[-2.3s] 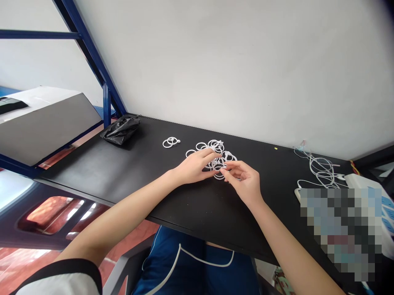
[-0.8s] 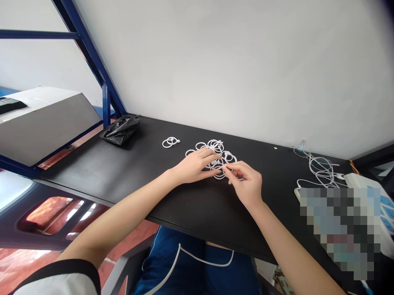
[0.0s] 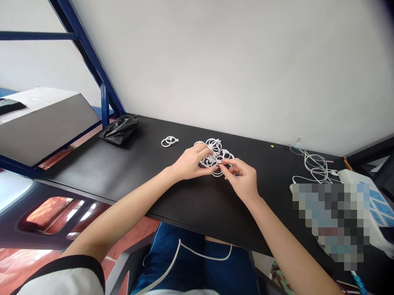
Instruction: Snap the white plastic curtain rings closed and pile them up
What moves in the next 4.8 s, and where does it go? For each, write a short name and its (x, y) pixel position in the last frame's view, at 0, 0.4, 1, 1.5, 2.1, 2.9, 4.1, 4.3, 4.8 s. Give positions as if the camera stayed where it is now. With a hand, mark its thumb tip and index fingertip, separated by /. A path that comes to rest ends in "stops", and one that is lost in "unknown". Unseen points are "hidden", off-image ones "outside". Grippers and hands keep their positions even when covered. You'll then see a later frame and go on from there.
white plastic curtain ring: (211, 161) (215, 140) (229, 106) (236, 106) (242, 106) (240, 109) (242, 109) (241, 107) (239, 105)
left hand: (216, 167)/(213, 158) (224, 147)/(221, 138) (240, 111)/(240, 97) (247, 107)/(242, 101) (252, 116)/(249, 99) (262, 120)/(247, 105) (256, 111)/(244, 107) stops
right hand: (221, 166)/(221, 163) (240, 133)/(238, 135) (244, 118)/(239, 107) (253, 112)/(256, 99) (258, 113)/(259, 105) (256, 114)/(258, 107) (261, 110)/(261, 101) (262, 109)/(260, 100) (258, 110)/(261, 89)

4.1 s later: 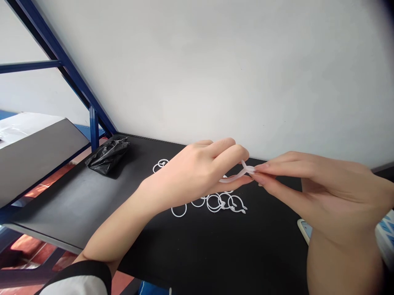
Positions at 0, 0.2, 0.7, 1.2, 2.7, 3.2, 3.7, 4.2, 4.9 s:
white plastic curtain ring: (234, 170) (233, 169) (230, 169) (228, 172) (225, 174) (222, 169) (221, 164) (180, 163) (163, 163)
left hand: (253, 178)/(237, 168) (254, 178)/(237, 168) (254, 183)/(235, 168) (253, 186)/(233, 168) (254, 193)/(236, 174) (251, 193)/(231, 167) (234, 177)/(234, 156) (169, 157)/(167, 152) (174, 164)/(165, 161)
right hand: (259, 170)/(258, 174) (260, 170)/(257, 176) (256, 170)/(258, 168) (253, 172)/(255, 173) (249, 175)/(250, 178) (244, 171)/(243, 176) (244, 167)/(239, 170) (235, 166)/(231, 166) (223, 171)/(223, 168)

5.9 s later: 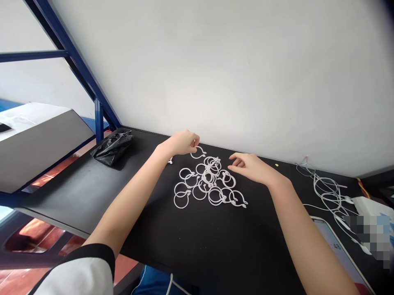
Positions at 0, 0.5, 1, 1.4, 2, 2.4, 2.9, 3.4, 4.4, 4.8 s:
white plastic curtain ring: (198, 152) (220, 150) (233, 154) (232, 157) (233, 161) stops
left hand: (193, 149)/(195, 149) (210, 146)/(216, 146) (256, 183)/(249, 152) (254, 173)/(241, 157) (255, 169)/(241, 161) (254, 168)/(241, 161) (251, 172)/(240, 164) (272, 195)/(243, 160) (271, 182)/(243, 161) (271, 180)/(243, 160)
right hand: (228, 166)/(228, 161) (232, 158)/(231, 153) (250, 161)/(259, 157) (253, 165)/(257, 157) (256, 167)/(254, 163) (256, 167)/(254, 164) (256, 172)/(254, 168) (253, 170)/(250, 165) (257, 164)/(261, 170) (256, 163)/(259, 169)

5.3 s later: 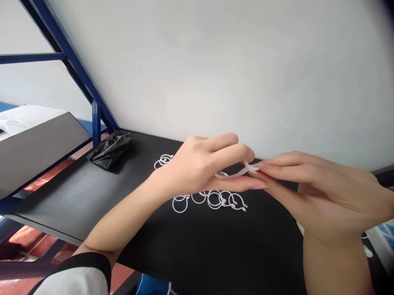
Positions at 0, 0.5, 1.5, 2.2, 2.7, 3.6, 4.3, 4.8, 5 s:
left hand: (271, 186)/(243, 165) (274, 187)/(244, 167) (274, 191)/(243, 168) (272, 188)/(243, 169) (275, 185)/(244, 167) (279, 197)/(248, 165) (272, 187)/(245, 169) (270, 184)/(243, 167) (275, 194)/(242, 168)

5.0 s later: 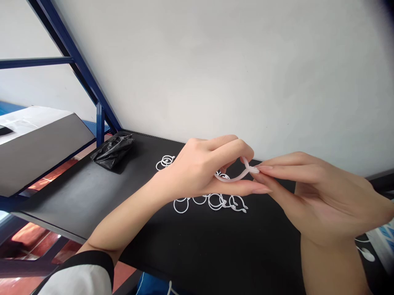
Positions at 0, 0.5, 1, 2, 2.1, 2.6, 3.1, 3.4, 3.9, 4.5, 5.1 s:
white plastic curtain ring: (233, 169) (235, 168) (238, 168) (240, 170) (241, 169) (240, 162) (176, 156) (162, 155) (161, 156) (161, 158) hidden
white plastic curtain ring: hidden hidden hidden hidden hidden hidden (200, 178) (200, 178) (200, 178) (196, 176) (197, 165)
tangled bunch of white curtain rings: hidden hidden hidden hidden hidden hidden (211, 173) (211, 173) (214, 177) (216, 180) (217, 178)
left hand: (273, 194)/(242, 169) (274, 205)/(247, 167) (272, 204)/(251, 165) (262, 188)/(258, 166) (260, 185)/(262, 165) (254, 181)/(255, 154) (179, 147)/(171, 145) (169, 158)/(163, 155) unknown
right hand: (257, 170)/(256, 176) (256, 172)/(256, 169) (258, 170)/(265, 169) (260, 170)/(266, 164) (261, 171)/(266, 163) (258, 167)/(261, 165) (224, 163)/(224, 161) (209, 177)/(206, 169) (214, 174)/(209, 174) (217, 176)/(214, 177) (218, 174)/(218, 174)

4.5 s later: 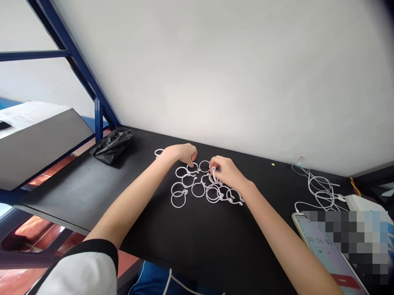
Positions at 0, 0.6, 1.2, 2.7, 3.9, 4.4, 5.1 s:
white plastic curtain ring: (192, 167) (192, 155) (192, 151) stops
tangled bunch of white curtain rings: (214, 173) (214, 171) (224, 163) (223, 167) (215, 169) (212, 169) (217, 170)
left hand: (193, 166)/(192, 161) (188, 152)/(192, 151) (189, 146)/(192, 146) (189, 146)/(195, 143) stops
right hand: (214, 170)/(212, 171) (215, 168)/(216, 168) (222, 159)/(222, 155) (215, 156)/(219, 163) (218, 174)/(215, 165) (215, 171)/(213, 168) (219, 165)/(217, 162)

